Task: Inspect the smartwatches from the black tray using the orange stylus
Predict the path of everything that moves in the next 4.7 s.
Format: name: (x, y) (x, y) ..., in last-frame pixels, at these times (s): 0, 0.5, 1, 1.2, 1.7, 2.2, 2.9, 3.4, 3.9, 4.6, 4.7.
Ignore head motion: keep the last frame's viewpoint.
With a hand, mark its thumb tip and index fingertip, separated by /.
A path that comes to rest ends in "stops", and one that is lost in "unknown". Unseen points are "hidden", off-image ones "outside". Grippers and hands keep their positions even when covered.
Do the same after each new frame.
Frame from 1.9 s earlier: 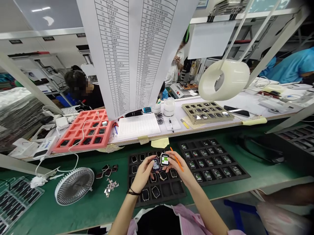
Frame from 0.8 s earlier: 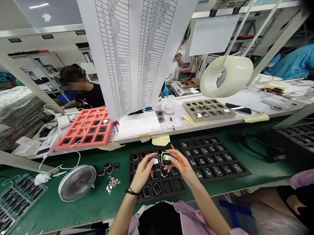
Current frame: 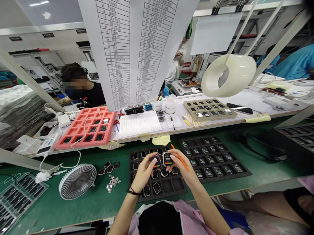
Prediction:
left hand: (157, 159)/(158, 154) (160, 164)/(155, 150) (158, 162)/(152, 149) (156, 160)/(153, 149) (155, 158)/(155, 150) (157, 161)/(155, 152) (156, 161)/(156, 152) (153, 157)/(154, 153) (158, 163)/(156, 155) (156, 159)/(156, 156) (158, 161)/(156, 155)
right hand: (172, 156)/(168, 153) (168, 164)/(169, 151) (169, 160)/(167, 151) (169, 160)/(166, 151) (169, 159)/(167, 153) (167, 160)/(166, 153) (166, 157)/(166, 157) (164, 163)/(164, 153) (166, 156)/(164, 154) (164, 160)/(167, 157) (164, 162)/(166, 156)

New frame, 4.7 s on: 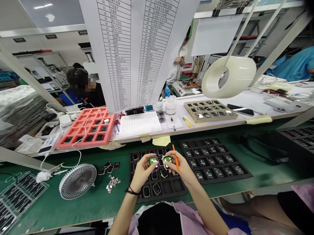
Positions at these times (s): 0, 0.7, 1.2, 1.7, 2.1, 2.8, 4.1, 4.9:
orange stylus: (176, 160) (177, 159) (176, 158) (175, 158) (175, 159) (174, 169) (189, 167) (190, 172)
purple-cased smartwatch: (154, 161) (155, 159) (153, 160) (153, 159) (156, 162) (160, 170) (158, 164) (159, 164)
left hand: (158, 162)/(156, 156) (156, 161)/(155, 151) (159, 163)/(155, 153) (158, 162)/(155, 152) (160, 167)/(157, 154) (163, 171)/(165, 160) (162, 168)/(160, 155) (162, 167)/(161, 156)
right hand: (164, 162)/(166, 156) (168, 158)/(166, 153) (167, 159)/(165, 151) (167, 157)/(164, 152) (166, 158)/(163, 153) (164, 169)/(159, 159) (189, 158)/(173, 167) (187, 162)/(171, 168)

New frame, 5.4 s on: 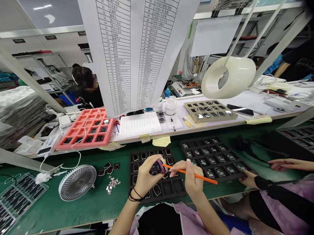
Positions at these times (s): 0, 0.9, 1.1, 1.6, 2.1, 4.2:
orange stylus: (190, 174) (226, 194) (225, 194) (216, 195) (164, 204) hidden
purple-cased smartwatch: (160, 166) (168, 186) (172, 184) (170, 185) (167, 185) hidden
silver-cased smartwatch: (163, 164) (165, 175) hidden hidden hidden hidden
black foam tray of dark-screen smartwatches: (157, 176) (157, 176) (157, 176) (157, 176) (157, 176) (140, 180)
left hand: (162, 169)/(163, 158) (168, 191)/(169, 181) (177, 188)/(173, 179) (180, 192)/(179, 182) (158, 180)/(163, 182) (118, 195)/(119, 191)
right hand: (187, 163)/(170, 171) (224, 181)/(207, 185) (224, 181)/(207, 185) (212, 181)/(200, 187) (165, 200)/(154, 189) (200, 191)/(205, 191)

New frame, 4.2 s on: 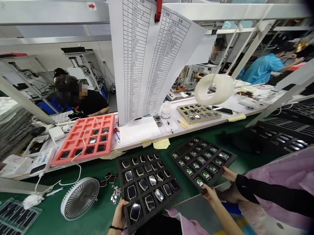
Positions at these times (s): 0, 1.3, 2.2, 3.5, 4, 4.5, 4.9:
black foam tray of dark-screen smartwatches: (147, 184) (153, 189) (159, 180) (154, 180) (155, 179) stops
left hand: (128, 202)/(128, 198) (129, 207)/(129, 205) (140, 196)/(137, 188) unknown
right hand: (201, 185)/(204, 184) (186, 192)/(182, 192) (183, 173)/(181, 166) (171, 180)/(168, 175) (168, 179)/(166, 175) (178, 176)/(177, 172) (183, 177)/(184, 174)

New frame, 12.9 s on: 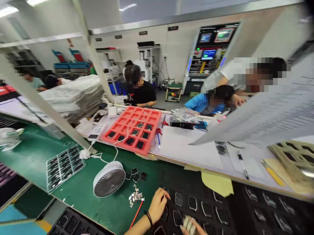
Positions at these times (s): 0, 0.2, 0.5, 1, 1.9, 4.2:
left hand: (165, 195)/(170, 199) (170, 182)/(174, 181) (173, 176)/(178, 170) (189, 186)/(195, 178) (183, 182)/(188, 178) (172, 175)/(171, 166)

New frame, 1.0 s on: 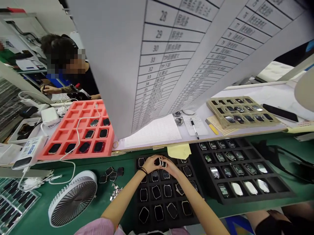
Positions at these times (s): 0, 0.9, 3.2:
left hand: (160, 166)/(164, 157) (156, 165)/(159, 159) (145, 163)/(143, 154)
right hand: (161, 158)/(158, 158) (163, 167)/(162, 158) (202, 184)/(199, 181)

